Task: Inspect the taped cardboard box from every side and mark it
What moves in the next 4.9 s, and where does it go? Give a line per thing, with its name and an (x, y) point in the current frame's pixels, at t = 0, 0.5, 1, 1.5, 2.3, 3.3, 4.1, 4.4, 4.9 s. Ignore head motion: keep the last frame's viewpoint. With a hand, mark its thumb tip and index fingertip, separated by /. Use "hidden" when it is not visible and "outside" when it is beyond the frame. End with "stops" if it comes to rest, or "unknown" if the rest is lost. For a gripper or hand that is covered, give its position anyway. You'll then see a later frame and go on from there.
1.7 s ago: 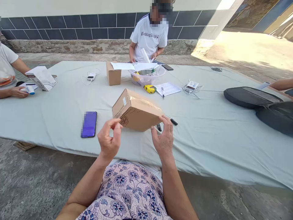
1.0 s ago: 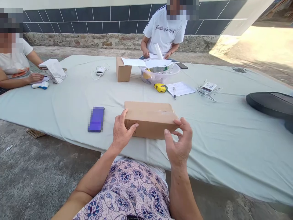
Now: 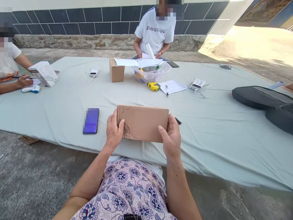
taped brown cardboard box: (142, 123) (138, 121) (135, 118) (132, 113) (129, 125) (135, 120) (131, 118) (127, 120) (132, 127)
left hand: (122, 119)/(117, 108) (118, 117)/(115, 108) (115, 114)/(112, 106) (111, 112)/(107, 105) (107, 117)/(106, 108) (128, 123)/(109, 116) (114, 118)/(106, 116) (105, 117)/(101, 115) (111, 114)/(104, 107)
right hand: (159, 125)/(168, 113) (161, 124)/(160, 115) (154, 126)/(161, 114) (144, 128)/(157, 113) (155, 139)/(158, 114) (147, 137)/(153, 118) (150, 129)/(158, 115) (151, 134)/(162, 114) (159, 127)/(156, 130)

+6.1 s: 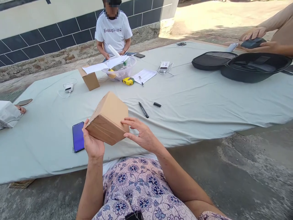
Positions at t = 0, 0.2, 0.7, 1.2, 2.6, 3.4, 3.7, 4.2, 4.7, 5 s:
taped brown cardboard box: (108, 119) (109, 119) (114, 120) (116, 118) (121, 118) (116, 118) (116, 119) (114, 121) (114, 121) (117, 120)
left hand: (82, 126)/(89, 120) (85, 125)/(93, 119) (92, 126)/(98, 120) (99, 125)/(96, 120) (93, 126)/(103, 121) (107, 128)/(97, 119) (107, 128)/(97, 119) (107, 127)/(95, 119) (105, 127)/(92, 121) (104, 128)/(93, 123)
right hand: (124, 134)/(121, 123) (126, 130)/(123, 118) (119, 138)/(124, 114) (123, 129)/(118, 128) (138, 118)/(141, 110) (136, 119)/(140, 117) (136, 119)/(140, 118) (136, 120)/(139, 120) (136, 120)/(138, 119) (139, 118)/(142, 117)

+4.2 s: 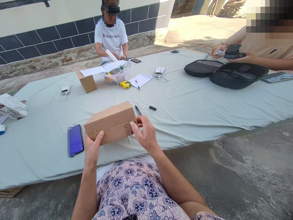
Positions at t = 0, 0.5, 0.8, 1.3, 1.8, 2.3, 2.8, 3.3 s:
taped brown cardboard box: (111, 123) (111, 124) (114, 123) (117, 123) (116, 124) (118, 124) (113, 125) (115, 128)
left hand: (103, 130)/(92, 122) (102, 129)/(88, 124) (100, 130)/(90, 126) (103, 131)/(95, 126) (100, 130)/(94, 130) (100, 130)/(95, 128) (89, 130)/(93, 129) (89, 129)/(94, 130)
right hand: (132, 123)/(135, 123) (132, 123)/(134, 122) (135, 121)/(138, 121) (138, 120)/(139, 119) (137, 120)/(139, 119) (140, 120)/(140, 121) (132, 127)/(130, 130) (119, 143)/(122, 143)

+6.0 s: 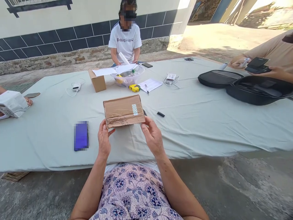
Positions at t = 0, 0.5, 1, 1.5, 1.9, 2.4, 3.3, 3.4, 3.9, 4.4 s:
black marker pen: (145, 112) (149, 122) (162, 114) (168, 114) (157, 114) (155, 116) (154, 116) (155, 116) (167, 117) (120, 141)
left hand: (106, 124)/(108, 119) (114, 126)/(109, 119) (115, 127)/(110, 120) (120, 128)/(112, 121) (118, 121)/(113, 120) (123, 124)/(111, 120) (115, 128)/(113, 119) (115, 128)/(113, 119) (116, 127)/(110, 116) (117, 126)/(112, 116)
right hand: (142, 124)/(141, 116) (148, 122)/(147, 117) (161, 116)/(159, 112) (152, 117)/(153, 111) (141, 120)/(143, 112) (139, 122)/(141, 114) (140, 121)/(142, 114) (139, 121)/(142, 114) (149, 117)/(157, 112) (124, 153)/(120, 142)

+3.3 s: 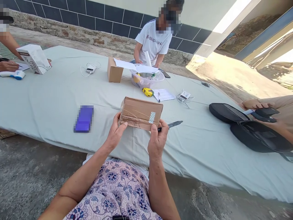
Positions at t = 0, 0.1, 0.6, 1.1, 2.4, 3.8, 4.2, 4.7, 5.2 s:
black marker pen: (170, 125) (171, 126) (184, 130) (139, 138) (157, 127) hidden hidden hidden hidden
smartphone with purple screen: (84, 119) (84, 119) (84, 119) (84, 119) (84, 119) (84, 119) (88, 116) (99, 116) (102, 115)
left hand: (125, 122)/(124, 113) (125, 123)/(124, 113) (127, 121)/(122, 109) (129, 121)/(125, 110) (129, 118)/(124, 108) (85, 117)/(72, 115) (91, 120)/(80, 118) (95, 113)/(92, 117) (96, 109)/(94, 109)
right hand: (154, 125)/(157, 119) (154, 124)/(157, 119) (167, 124)/(174, 122) (140, 152)/(139, 140) (154, 126)/(153, 123) (143, 124)/(159, 113) stops

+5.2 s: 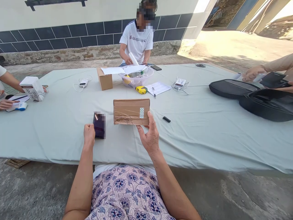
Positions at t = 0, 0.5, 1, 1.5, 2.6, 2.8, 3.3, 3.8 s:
taped brown cardboard box: (131, 112) (131, 112) (130, 112) (130, 113) (130, 113) (130, 113) (129, 110) (128, 102)
smartphone with purple screen: (99, 125) (94, 125) (117, 135) (120, 135) (117, 134) (112, 133) (110, 125) (103, 128)
left hand: (93, 121)/(92, 121) (89, 125)/(86, 129) (108, 134)/(109, 131) (121, 141)/(113, 132) (115, 141)/(110, 130) (102, 137)/(106, 130) (102, 127)/(102, 124) (96, 131)/(95, 128)
right hand: (138, 125)/(148, 112) (138, 124)/(149, 111) (138, 125)/(148, 111) (138, 124)/(147, 111) (137, 124)/(148, 110) (136, 125)/(148, 111) (137, 122)/(148, 107) (137, 111)/(147, 98)

